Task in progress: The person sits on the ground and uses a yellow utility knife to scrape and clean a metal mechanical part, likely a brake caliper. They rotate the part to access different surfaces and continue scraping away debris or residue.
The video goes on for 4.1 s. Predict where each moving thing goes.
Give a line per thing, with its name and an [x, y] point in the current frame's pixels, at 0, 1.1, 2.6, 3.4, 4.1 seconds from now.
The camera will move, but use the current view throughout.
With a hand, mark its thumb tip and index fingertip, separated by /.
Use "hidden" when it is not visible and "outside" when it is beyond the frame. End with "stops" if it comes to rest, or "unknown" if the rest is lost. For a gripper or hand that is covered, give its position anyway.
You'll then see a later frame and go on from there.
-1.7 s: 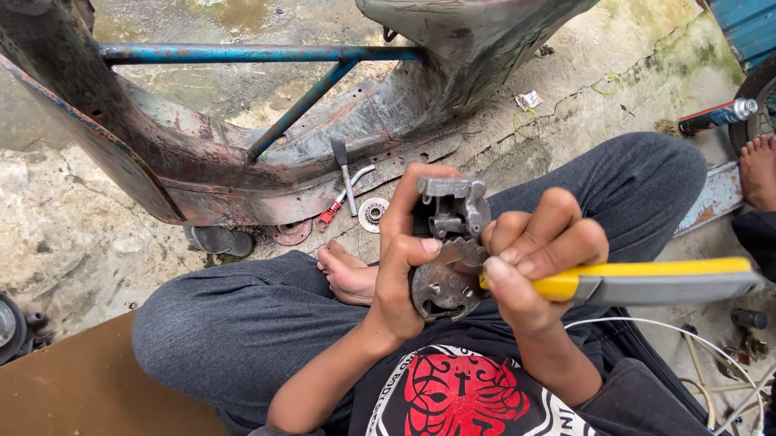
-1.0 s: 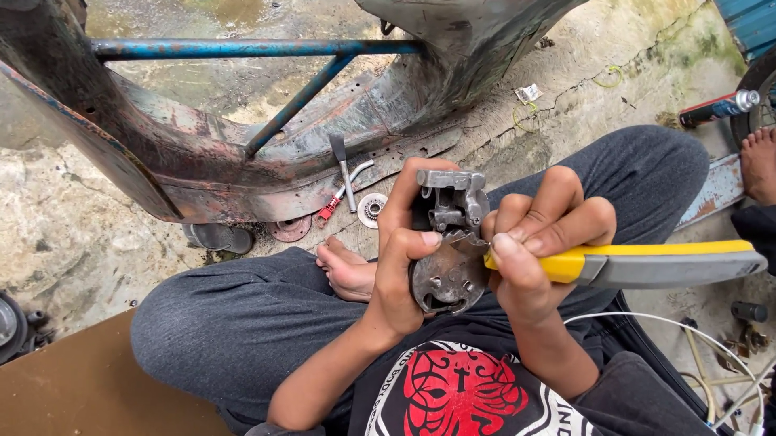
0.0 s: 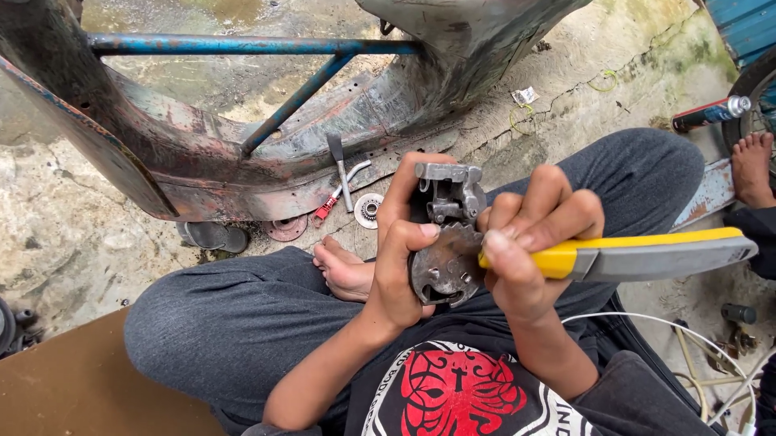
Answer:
grey metal mechanical part with toothed disc: [446, 236] [505, 248] [551, 225] [555, 225] [545, 228]
yellow and grey utility knife: [621, 257] [680, 231] [696, 198] [692, 221] [674, 222]
left hand: [428, 239]/[458, 169] [483, 250]/[504, 186] [529, 227]/[522, 165] [529, 212]/[541, 172] [524, 220]/[531, 171]
right hand: [495, 237]/[542, 240] [622, 225]/[639, 202] [602, 226]/[631, 197] [598, 233]/[635, 212] [580, 238]/[621, 215]

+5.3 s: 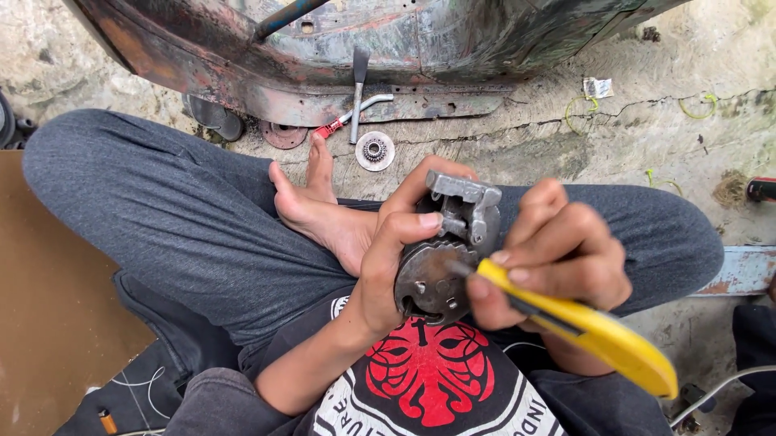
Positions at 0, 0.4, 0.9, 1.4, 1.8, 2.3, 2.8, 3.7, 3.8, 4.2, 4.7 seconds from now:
grey metal mechanical part with toothed disc: [446, 248] [446, 248] [445, 248] [442, 247] [444, 245] [442, 246] [440, 247] [433, 248] [431, 249] stops
yellow and grey utility knife: [580, 323] [584, 314] [574, 320] [558, 331] [578, 314] [560, 324] [550, 329] [566, 315] [561, 320] [564, 315] [556, 325]
left hand: [425, 222]/[472, 185] [425, 221]/[470, 189] [426, 221]/[471, 186] [423, 220]/[468, 192] [422, 217]/[467, 189] [424, 218]/[466, 189] [421, 220]/[463, 189] [414, 217]/[455, 191] [410, 218]/[453, 193] [407, 215]/[452, 189] [404, 216]/[443, 199]
right hand: [471, 283]/[518, 287] [482, 268]/[524, 271] [475, 266]/[516, 276] [456, 283]/[493, 289] [477, 255]/[518, 265] [462, 268]/[500, 276] [449, 278]/[483, 285] [467, 261]/[507, 267] [459, 268]/[494, 275] [463, 267]/[505, 271] [455, 281]/[494, 283]

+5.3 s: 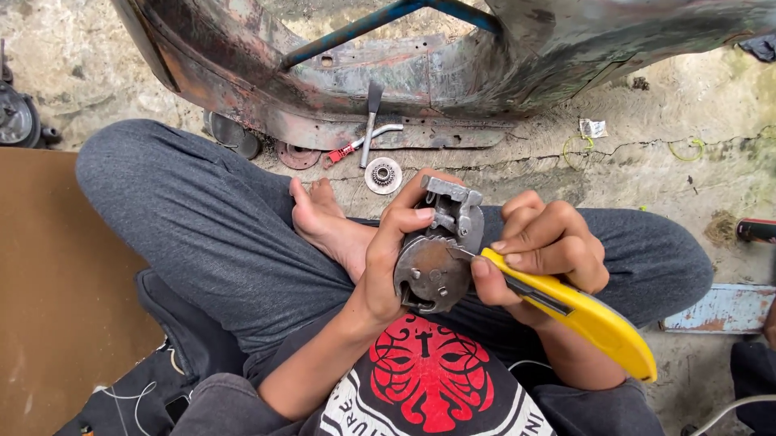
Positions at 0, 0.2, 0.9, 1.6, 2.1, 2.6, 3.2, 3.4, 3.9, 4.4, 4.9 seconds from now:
grey metal mechanical part with toothed disc: [440, 246] [439, 246] [426, 247] [433, 266] [427, 239] [402, 152] [436, 197] [441, 197] [394, 196] [350, 189] [343, 199]
yellow and grey utility knife: [572, 308] [575, 305] [577, 289] [644, 245] [466, 158] [379, 137] [403, 150] [418, 141] [380, 128] [323, 105] [314, 117]
small black brush: hidden hidden hidden hidden hidden hidden outside outside [420, 224] [398, 228] [350, 235]
left hand: [420, 214]/[455, 195] [417, 215]/[455, 194] [401, 222]/[437, 179] [403, 247]/[448, 194] [399, 215]/[444, 159] [382, 236]/[392, 159] [411, 173]/[442, 167] [418, 173]/[447, 156] [361, 160]/[384, 141] [318, 140]/[373, 134] [311, 153]/[363, 153]
right hand: [479, 264]/[520, 266] [474, 269]/[514, 271] [508, 301]/[530, 264] [592, 241]/[602, 198] [468, 215]/[471, 193] [247, 253]/[263, 232] outside outside [469, 235]/[484, 191] [438, 241]/[427, 238] [408, 243]/[390, 242]

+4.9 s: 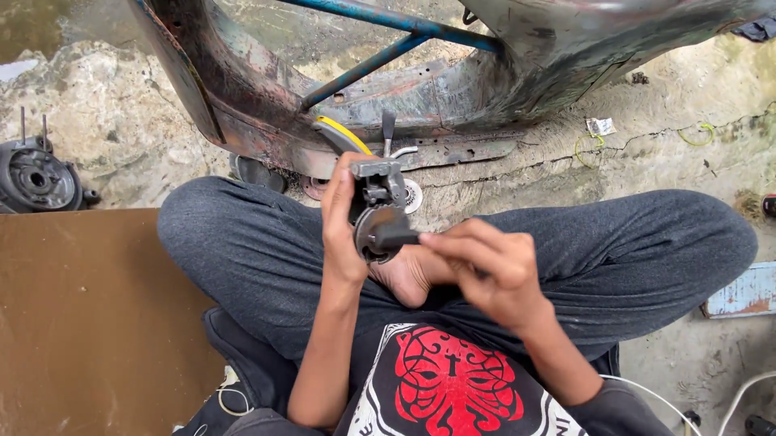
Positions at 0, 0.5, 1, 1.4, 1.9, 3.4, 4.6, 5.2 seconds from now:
grey metal mechanical part with toothed disc: [380, 210] [380, 219] [386, 229] [424, 232] [396, 230] [387, 245] [403, 250] [426, 281]
yellow and grey utility knife: [346, 139] [348, 144] [356, 152] [402, 158] [368, 158] [357, 171] [373, 175] [404, 184]
small black brush: [406, 237] [392, 244] [415, 251] [479, 245] [416, 248] [416, 262] [448, 281] [505, 294]
left hand: [347, 171]/[391, 166] [349, 179]/[395, 171] [362, 184]/[400, 172] [400, 188]/[430, 186] [367, 202]/[403, 184] [363, 208]/[403, 198] [385, 208]/[415, 208] [384, 234]/[441, 217]
right hand: [443, 242]/[427, 243] [429, 242]/[414, 244] [452, 250]/[432, 255] [508, 258]/[503, 244] [442, 255]/[441, 248] [440, 253]/[445, 261] [466, 274]/[470, 279] [526, 297]/[541, 284]

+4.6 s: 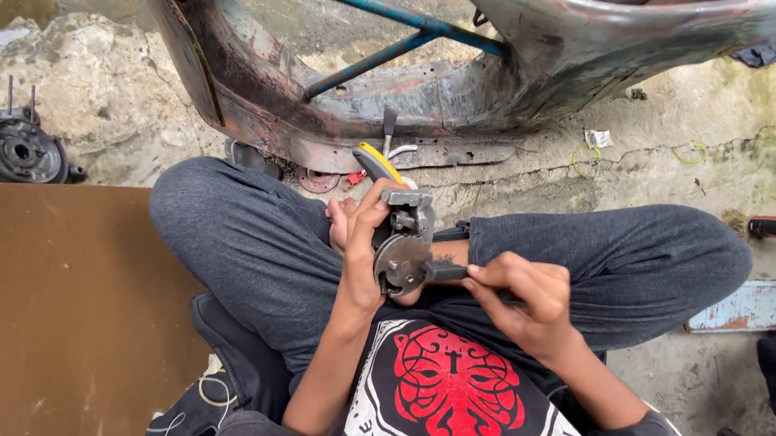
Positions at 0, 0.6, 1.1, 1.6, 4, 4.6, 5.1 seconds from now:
grey metal mechanical part with toothed disc: [404, 243] [429, 273] [440, 281] [462, 273] [391, 222] [421, 251] [484, 227]
yellow and grey utility knife: [380, 167] [413, 175] [425, 178] [419, 183] [389, 153] [399, 121] [591, 78]
small black brush: [452, 272] [507, 289] [511, 311] [476, 319] hidden outside hidden
left hand: [389, 201]/[418, 203] [390, 223]/[448, 209] [400, 233]/[463, 223] [427, 249]/[465, 218] [352, 181]/[395, 167] [372, 193]/[450, 167] [432, 164]/[515, 102]
right hand: [466, 271]/[470, 276] [523, 297]/[539, 284] [530, 315]/[543, 298] [506, 315]/[520, 315] outside [489, 173]/[450, 120] [595, 140]/[569, 66]

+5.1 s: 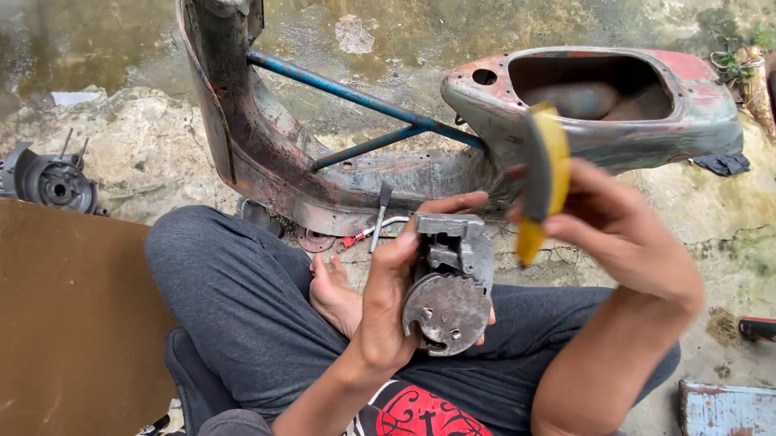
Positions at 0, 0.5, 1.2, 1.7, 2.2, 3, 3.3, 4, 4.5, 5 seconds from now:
grey metal mechanical part with toothed disc: [449, 286] [491, 281] [469, 288] [437, 304] [416, 293] [406, 296] [409, 298] stops
yellow and grey utility knife: [543, 182] [710, 223] [676, 265] [587, 325] [547, 348] [532, 360] [529, 368] stops
left hand: [410, 235]/[479, 196] [499, 291]/[485, 201] [468, 343]/[445, 201] [415, 277]/[445, 246] [344, 250]/[416, 235] [381, 277]/[416, 240] stops
right hand: [548, 228]/[527, 172] [721, 194]/[732, 203] [635, 283]/[681, 244] [537, 332]/[552, 284] [459, 331]/[506, 319] [444, 338]/[474, 338] [442, 342]/[471, 347] [438, 336]/[460, 344] [441, 333]/[464, 344] [440, 340]/[464, 348]

